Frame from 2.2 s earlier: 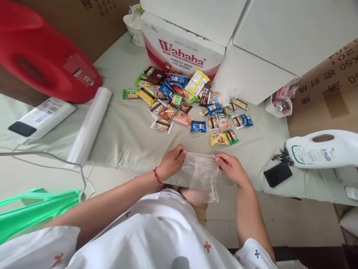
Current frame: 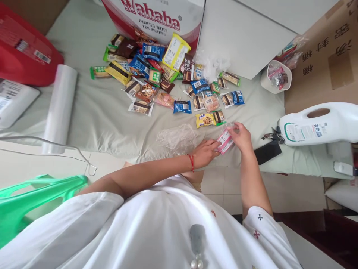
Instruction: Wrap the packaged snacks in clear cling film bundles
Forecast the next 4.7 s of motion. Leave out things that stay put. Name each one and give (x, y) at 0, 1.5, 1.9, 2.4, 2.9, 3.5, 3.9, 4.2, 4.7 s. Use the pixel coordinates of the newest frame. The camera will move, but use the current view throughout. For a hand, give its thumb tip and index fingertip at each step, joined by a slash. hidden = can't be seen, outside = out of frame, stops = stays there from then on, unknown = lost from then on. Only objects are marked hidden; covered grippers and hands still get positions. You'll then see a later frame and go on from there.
pink snack packet in cling film: (226, 140) (213, 161) (216, 161) (219, 161) (212, 156) (211, 153) (210, 152) (210, 151) (217, 156)
left hand: (215, 154)/(218, 154) (206, 148)/(213, 141) (211, 148)/(209, 149) (215, 152)/(210, 152) (200, 152)/(197, 149) (209, 164)/(217, 156) (206, 162)/(214, 158) (207, 161)/(213, 157) (215, 153)/(214, 148)
right hand: (229, 128)/(233, 125) (231, 174)/(228, 174) (244, 162)/(241, 158) (234, 157)/(235, 156) (212, 162)/(208, 153) (217, 161)/(226, 146) (219, 166)/(215, 151) (214, 161)/(212, 151) (215, 158)/(213, 150)

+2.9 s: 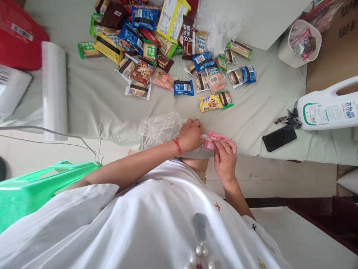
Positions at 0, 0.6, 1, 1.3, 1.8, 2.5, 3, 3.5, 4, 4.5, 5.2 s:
pink snack packet in cling film: (217, 141) (215, 137) (214, 136) (214, 135) (223, 138) (211, 141) (212, 144) (212, 151) (217, 151) (212, 149) (244, 124)
left hand: (204, 138)/(201, 136) (214, 150)/(222, 142) (211, 149)/(220, 144) (212, 148)/(218, 143) (220, 138)/(219, 132) (215, 136)/(212, 132) (210, 148)/(212, 142) (208, 162)/(219, 141) (209, 159)/(221, 143) (207, 154)/(214, 136) (192, 134)/(192, 130)
right hand: (217, 148)/(213, 139) (223, 147)/(233, 132) (225, 153)/(221, 136) (220, 148)/(217, 137) (220, 144)/(218, 135) (211, 144)/(212, 140) (217, 150)/(220, 138) (219, 154)/(218, 148) (219, 153)/(217, 148) (219, 152)/(218, 147) (245, 125)/(245, 124)

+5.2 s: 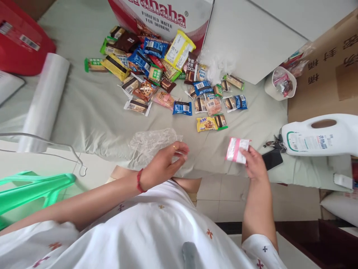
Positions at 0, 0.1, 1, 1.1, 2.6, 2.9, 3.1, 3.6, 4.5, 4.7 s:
clear cling film sheet: (152, 144) (152, 144) (152, 144) (152, 144) (164, 161) (160, 151) (143, 159) (134, 158) (164, 140) (168, 168)
pink snack packet in cling film: (238, 150) (254, 132) (267, 65) stops
left hand: (188, 156)/(188, 151) (177, 155)/(177, 152) (140, 144)/(138, 141) (160, 150)/(152, 139) (166, 199)/(162, 174) (156, 161)/(161, 163) (126, 140)/(132, 145) (120, 133)/(114, 141) (135, 158)/(141, 156) (142, 181)/(148, 180)
right hand: (238, 149)/(238, 146) (254, 128)/(255, 131) (232, 141)/(234, 141) (227, 145)/(230, 145) (164, 170)/(167, 157) (172, 146)/(175, 141) (180, 142)/(185, 142) (182, 144)/(188, 146) (211, 135)/(214, 136) (205, 156)/(201, 159)

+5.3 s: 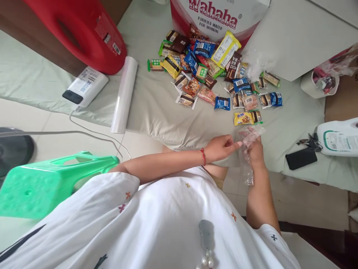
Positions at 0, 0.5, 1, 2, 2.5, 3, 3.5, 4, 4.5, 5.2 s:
clear cling film sheet: (249, 148) (232, 142) (212, 141) (211, 146) (207, 149) (232, 141) (228, 125) (207, 142) (198, 136) (212, 135)
left hand: (241, 142)/(230, 147) (229, 133)/(221, 136) (198, 123)/(192, 132) (195, 127)/(186, 131) (178, 134)/(172, 134) (215, 161)/(201, 165) (222, 141)/(215, 144) (186, 115)/(181, 125) (174, 109)/(171, 116) (189, 122)/(190, 117)
right hand: (239, 142)/(236, 141) (240, 142)/(234, 145) (228, 135)/(224, 141) (236, 137)/(234, 140) (240, 156)/(238, 156) (224, 100)/(237, 111) (229, 109)/(242, 118) (231, 132)/(237, 130) (220, 132)/(222, 127) (238, 105)/(239, 105)

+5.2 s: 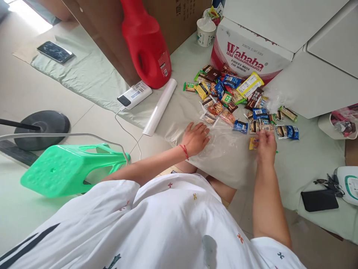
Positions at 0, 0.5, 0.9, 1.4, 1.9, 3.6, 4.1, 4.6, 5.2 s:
clear cling film sheet: (227, 153) (219, 150) (219, 153) (219, 153) (219, 153) (219, 153) (210, 155) (211, 154) (212, 161)
large yellow snack packet: (250, 86) (250, 86) (250, 86) (257, 92) (253, 99) stops
blue snack packet with barcode: (233, 81) (233, 81) (233, 81) (233, 81) (233, 81) (245, 96) (218, 139) (218, 139) (216, 146)
green-edged cracker packet: hidden hidden hidden (237, 96) (234, 92) (208, 131) (208, 131) (208, 131) hidden
left hand: (210, 138)/(210, 133) (202, 147)/(203, 128) (200, 149)/(204, 131) (200, 148)/(204, 131) (200, 148)/(204, 131) (200, 149)/(205, 131) (197, 127)/(198, 127) (206, 121)/(207, 119) (202, 148)/(208, 153)
right hand: (256, 131)/(257, 131) (237, 155)/(238, 157) (264, 135)/(264, 138) (249, 106)/(247, 99) (233, 90)/(239, 92) (248, 92)/(247, 96) (226, 131)/(227, 129) (234, 129)/(233, 130) (230, 155)/(223, 152)

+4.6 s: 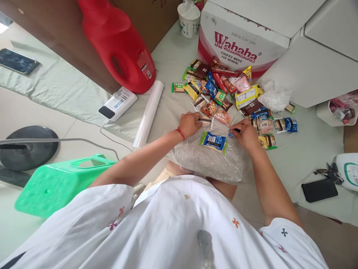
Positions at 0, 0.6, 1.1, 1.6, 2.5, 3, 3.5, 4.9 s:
clear cling film sheet: (210, 157) (211, 164) (220, 162) (215, 159) (215, 150) (232, 150) (230, 151) (207, 151)
blue snack packet with barcode: (215, 141) (214, 149) (218, 148) (218, 148) (212, 145) (219, 149) (218, 150) (207, 150)
left hand: (201, 123)/(202, 120) (199, 154)/(206, 157) (208, 156)/(214, 154) (202, 154)/(215, 154) (197, 143)/(201, 133) (214, 151)/(219, 141) (214, 151)/(220, 142) (207, 149)/(211, 143)
right hand: (231, 129)/(230, 129) (229, 156)/(222, 154) (225, 180)/(219, 173) (226, 140)/(222, 140) (218, 139)/(216, 140) (240, 131)/(241, 123) (239, 141)/(242, 140) (209, 150)/(208, 143)

